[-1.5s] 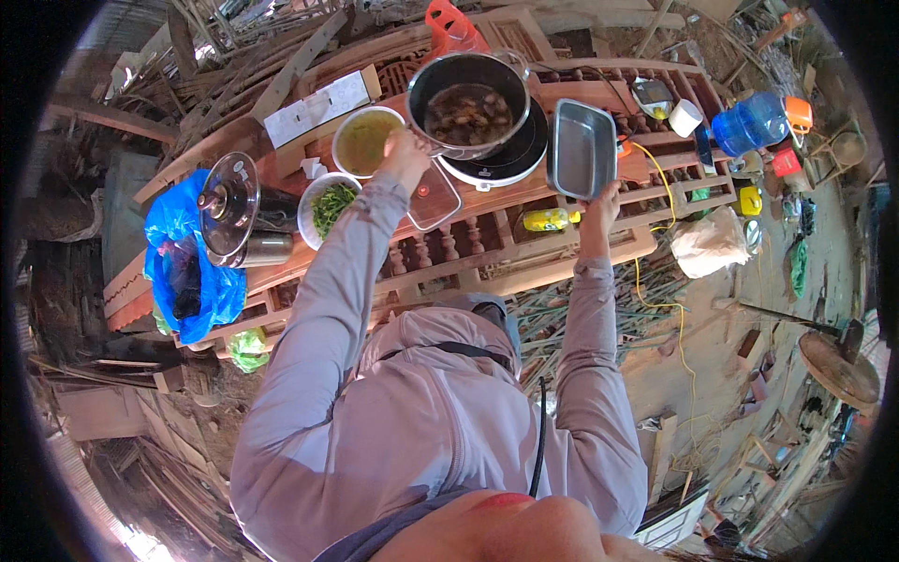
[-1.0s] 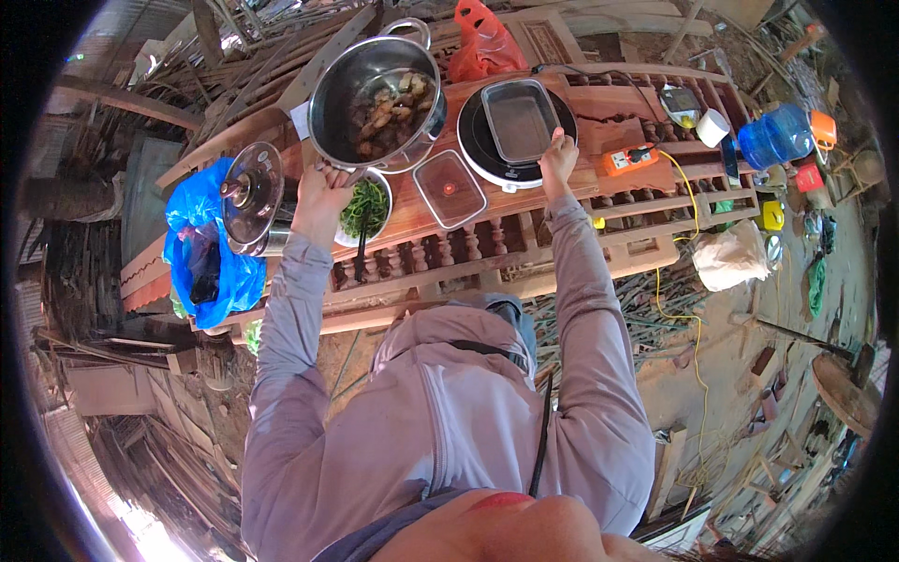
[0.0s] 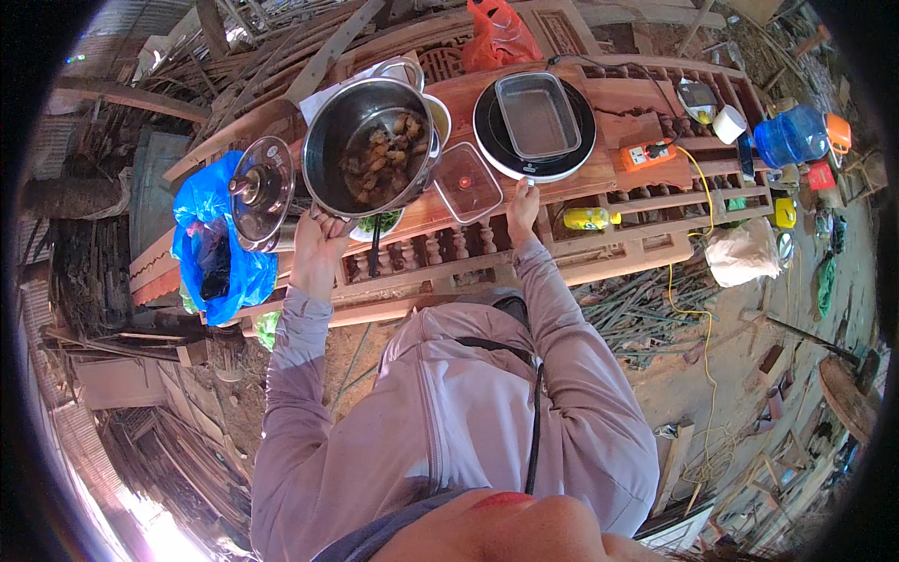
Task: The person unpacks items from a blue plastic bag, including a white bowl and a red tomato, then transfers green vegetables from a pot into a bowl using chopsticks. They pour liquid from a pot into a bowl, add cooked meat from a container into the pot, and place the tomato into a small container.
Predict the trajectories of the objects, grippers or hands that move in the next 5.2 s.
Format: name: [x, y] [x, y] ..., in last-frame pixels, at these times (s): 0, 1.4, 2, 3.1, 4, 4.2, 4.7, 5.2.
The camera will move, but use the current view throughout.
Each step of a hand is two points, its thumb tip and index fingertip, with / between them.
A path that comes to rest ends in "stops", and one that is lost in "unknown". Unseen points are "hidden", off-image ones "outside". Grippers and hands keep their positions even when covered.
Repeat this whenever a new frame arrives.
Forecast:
steel pot with meat: [369, 146] [379, 159] [397, 175] [617, 251] [642, 236] [666, 198] [652, 199] [577, 253]
left hand: [321, 198]/[313, 211] [321, 215]/[322, 218] [334, 221]/[334, 233] [552, 200]/[552, 215] [566, 183]/[575, 198] [530, 219]/[540, 228] [504, 188]/[514, 188] [502, 194]/[505, 218]
right hand: [525, 176]/[524, 183] [527, 177]/[519, 189] [535, 186]/[520, 198] [684, 266]/[674, 264] [709, 255]/[698, 260] [721, 240]/[710, 241] [716, 238]/[706, 236] [650, 253]/[640, 255]

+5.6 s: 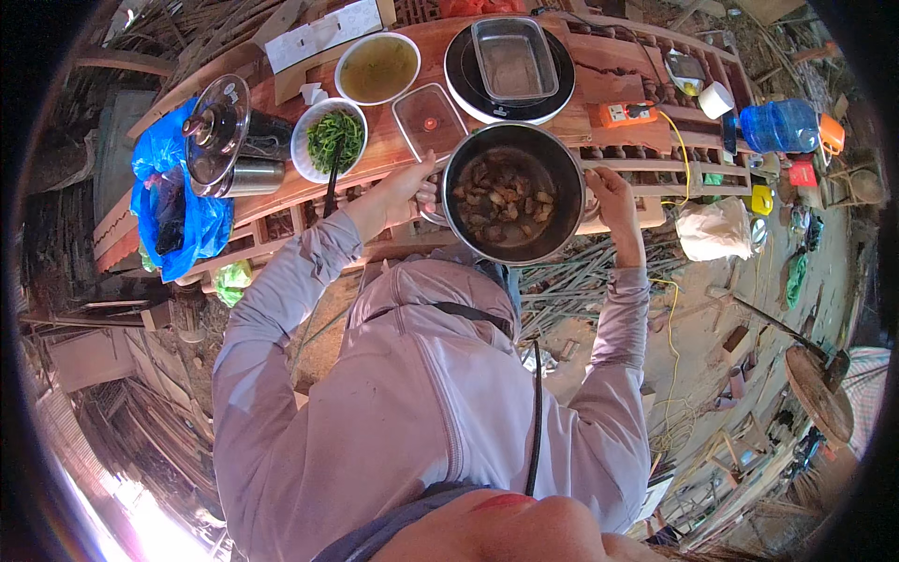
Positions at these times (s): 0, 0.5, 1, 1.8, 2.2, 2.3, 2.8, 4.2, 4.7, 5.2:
steel pot with meat: [513, 192] [501, 187] [450, 171] [424, 159] [415, 152] [413, 150] [403, 152] [327, 169] [345, 146] [370, 120]
rectangular metal container: [514, 59] [514, 59] [514, 59] [514, 59] [514, 59] [514, 59] [514, 59] [514, 59] [510, 57] [559, 72]
left hand: [433, 150]/[441, 175] [411, 166]/[419, 179] [364, 182]/[375, 186] [344, 173]/[353, 190] [336, 168]/[347, 181] [333, 167]/[346, 181] [328, 176]/[341, 188] [273, 225]/[283, 235] [282, 197]/[290, 209] [299, 167]/[305, 180]
right hand: [587, 170]/[581, 173] [596, 152]/[585, 162] [574, 138]/[568, 149] [568, 130]/[567, 139] [562, 122]/[560, 131] [561, 122]/[560, 130] [557, 149]/[561, 160] [561, 110]/[558, 119] [559, 92]/[557, 95] [601, 112]/[597, 118]

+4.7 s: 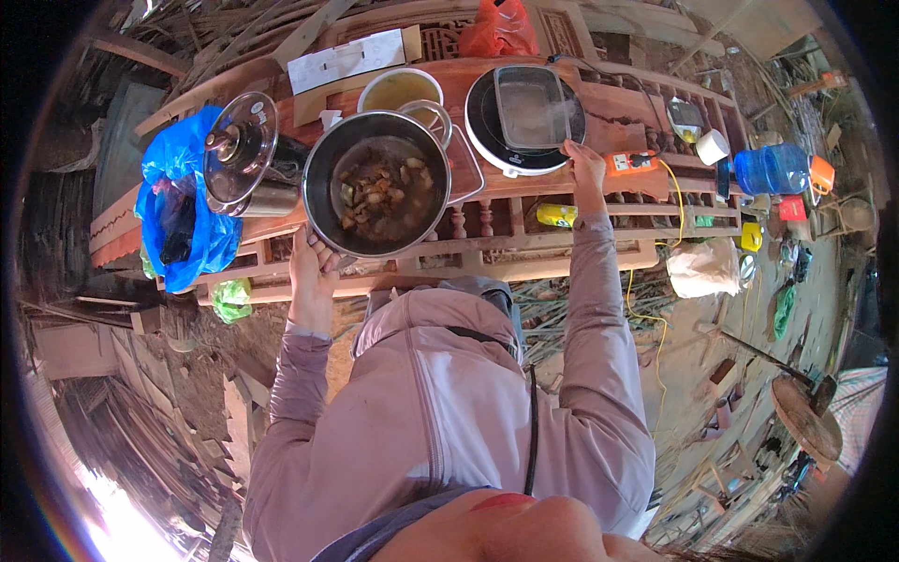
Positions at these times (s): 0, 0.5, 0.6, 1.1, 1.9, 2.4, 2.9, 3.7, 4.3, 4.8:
steel pot with meat: [377, 184] [404, 163] [415, 155] [497, 93] [534, 93] stops
rectangular metal container: [531, 107] [574, 125] [576, 125] [588, 151] [592, 178] [599, 183] [639, 191] [557, 80] [537, 89] [548, 97]
left hand: [302, 223]/[310, 237] [322, 195]/[328, 209] [331, 183]/[336, 199] [412, 109]/[420, 118] [467, 105]/[474, 110] [442, 146]/[454, 153] [437, 232]/[443, 238] [380, 258]/[384, 257] [363, 268]/[367, 266] [363, 269]/[367, 265]
right hand: [571, 142]/[568, 144] [607, 162]/[604, 167] [609, 166]/[606, 170] [610, 196]/[605, 197] [600, 230]/[597, 232] [612, 231]/[607, 232] [670, 231]/[670, 236] [618, 73]/[619, 64] [602, 116]/[601, 112] [610, 129]/[609, 118]

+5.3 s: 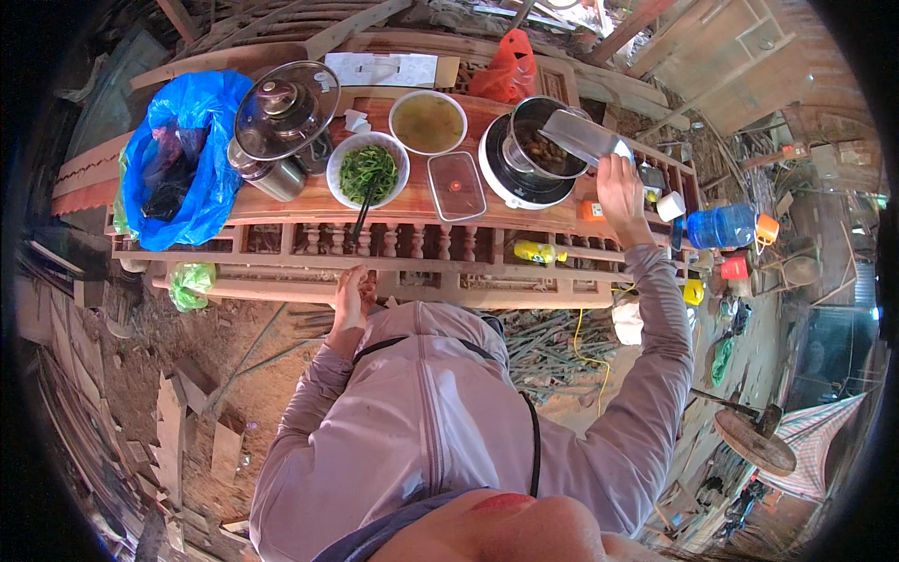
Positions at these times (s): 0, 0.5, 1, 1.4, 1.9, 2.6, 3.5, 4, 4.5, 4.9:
rectangular metal container: [584, 139] [604, 155] [630, 163] [602, 163] [603, 161] [603, 161] hidden hidden hidden hidden
blue plastic bag: [183, 162] [183, 162] [183, 162] [183, 162] [183, 162] [183, 162] [167, 168] [188, 166] [201, 166] [201, 166]
black plastic bag: hidden hidden hidden hidden hidden hidden [161, 181] [191, 186] [179, 182] [179, 182]
left hand: [359, 267]/[361, 267] [357, 269]/[356, 267] [339, 281]/[340, 288] [326, 307]/[327, 312] [362, 335]/[366, 342] [327, 311]/[328, 315] [153, 206]/[140, 198] [212, 225]/[213, 217] [226, 166]/[227, 161] [228, 148]/[220, 136]
right hand: [604, 170]/[607, 164] [636, 165]/[641, 164] [642, 191]/[646, 191] [611, 193]/[614, 201] [516, 310]/[516, 319] [514, 208]/[515, 214] [508, 261]/[504, 266] [440, 346]/[446, 336] [377, 305]/[383, 292] [386, 314]/[395, 306]

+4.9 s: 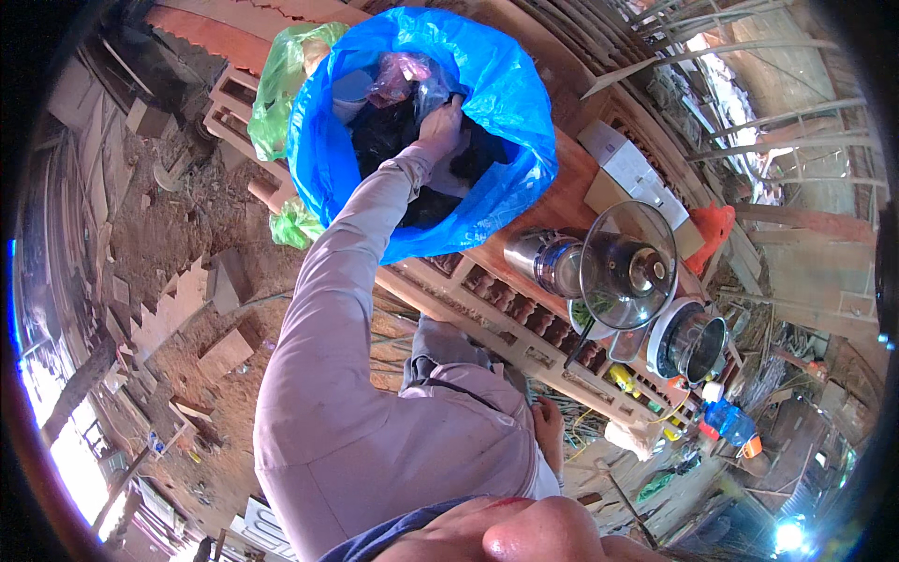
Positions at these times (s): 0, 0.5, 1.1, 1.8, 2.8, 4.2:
red tomato: hidden hidden [323, 171] [321, 195] [342, 223] [289, 89]
green plastic bag with produce: [291, 84] [291, 84] [291, 84] [291, 84] [302, 82] [306, 62]
black plastic bag: [407, 152] [407, 152] [407, 152] [430, 158] [415, 174] [415, 174]
left hand: [459, 130]/[458, 106] [467, 134]/[459, 124] [330, 185]/[319, 168] [316, 213]/[311, 196] [354, 236]/[342, 219] [281, 100]/[296, 92]
right hand: [534, 407]/[539, 399] [533, 406]/[539, 397] [435, 271]/[432, 250] [407, 201]/[402, 196] [300, 67]/[301, 61] [302, 67]/[299, 63]

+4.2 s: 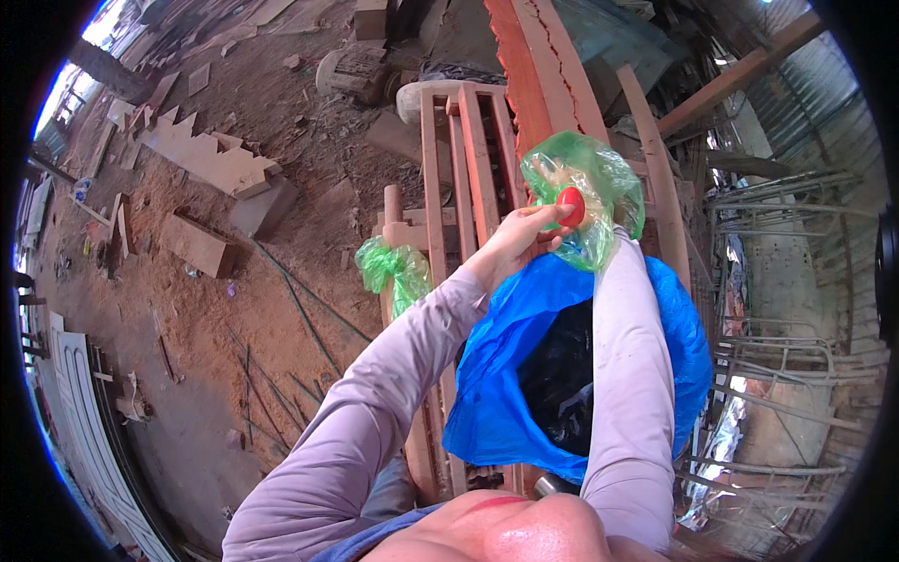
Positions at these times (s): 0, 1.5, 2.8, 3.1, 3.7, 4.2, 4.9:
red tomato: [569, 207] [486, 293] outside outside outside outside [533, 547]
large dark knife: hidden [753, 420] outside outside outside outside outside
left hand: [560, 209]/[563, 212] [483, 310]/[494, 295] outside outside outside outside [531, 551]/[534, 540]
right hand: [556, 179]/[555, 171] [786, 422]/[776, 407] outside outside outside outside outside

